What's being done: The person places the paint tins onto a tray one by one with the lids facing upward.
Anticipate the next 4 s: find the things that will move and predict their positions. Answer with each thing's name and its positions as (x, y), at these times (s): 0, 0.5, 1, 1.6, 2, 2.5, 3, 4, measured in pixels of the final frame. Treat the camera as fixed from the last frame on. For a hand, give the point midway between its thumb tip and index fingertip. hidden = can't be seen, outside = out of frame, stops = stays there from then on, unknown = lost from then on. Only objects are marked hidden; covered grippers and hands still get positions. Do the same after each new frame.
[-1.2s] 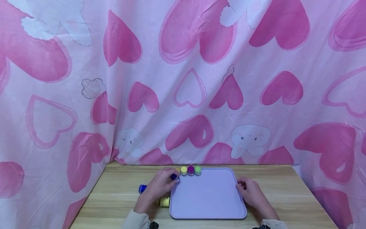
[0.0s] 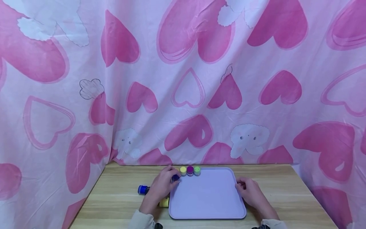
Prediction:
left hand: (180, 181) (179, 180) (170, 179) (161, 184) (159, 187) (159, 189) (159, 188) (163, 184)

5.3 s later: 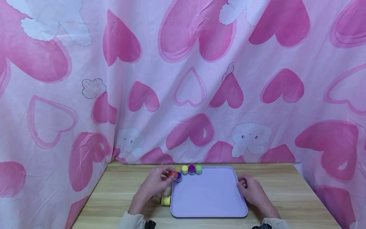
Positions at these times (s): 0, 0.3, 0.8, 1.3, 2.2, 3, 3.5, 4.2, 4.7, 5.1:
red-orange paint tin: (173, 175) (176, 173) (180, 171) (182, 174) (185, 177) stops
left hand: (175, 176) (177, 176) (183, 173) (187, 176) (188, 179) (188, 178) (187, 178) (173, 179) (160, 181) (153, 186)

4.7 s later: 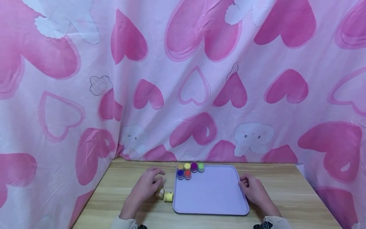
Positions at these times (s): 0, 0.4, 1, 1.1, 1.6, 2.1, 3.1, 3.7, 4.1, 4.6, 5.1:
blue paint tin: (148, 184) (148, 184) (148, 184) (148, 184) (147, 184) (148, 181) (160, 172) (171, 170) (178, 168) (186, 167) (193, 169)
left hand: (163, 178) (156, 182) (155, 186) (153, 187) (148, 187) (149, 184) (161, 174) (173, 170) (179, 168) (189, 167) (196, 170)

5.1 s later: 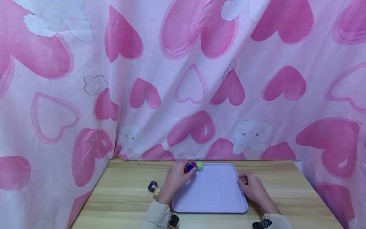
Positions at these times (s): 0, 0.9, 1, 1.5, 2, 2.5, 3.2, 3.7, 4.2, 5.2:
left hand: (194, 169) (199, 173) (199, 173) (196, 173) (193, 171) (186, 174) (173, 179) (163, 182) (157, 184) (154, 186)

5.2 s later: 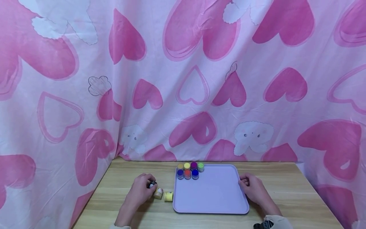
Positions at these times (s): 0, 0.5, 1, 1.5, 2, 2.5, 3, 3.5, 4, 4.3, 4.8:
black paint tin: (152, 184) (153, 180) (159, 176) (168, 172) (179, 170) (188, 169) (195, 169) (198, 169) (202, 169) (203, 171) (201, 174)
left hand: (155, 186) (156, 180) (162, 176) (172, 173) (183, 171) (192, 171) (198, 171) (201, 173) (205, 173) stops

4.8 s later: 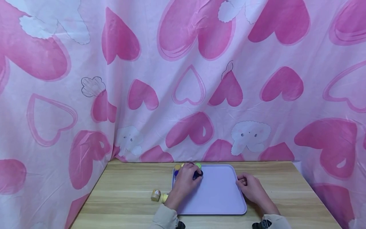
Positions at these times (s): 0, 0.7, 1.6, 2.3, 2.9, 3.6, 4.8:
tan paint tin: (156, 195) (156, 195) (156, 195) (156, 195) (156, 195) (156, 195) (166, 184)
left hand: (201, 176) (198, 173) (181, 178) (166, 182) (158, 188) (159, 198) (170, 184)

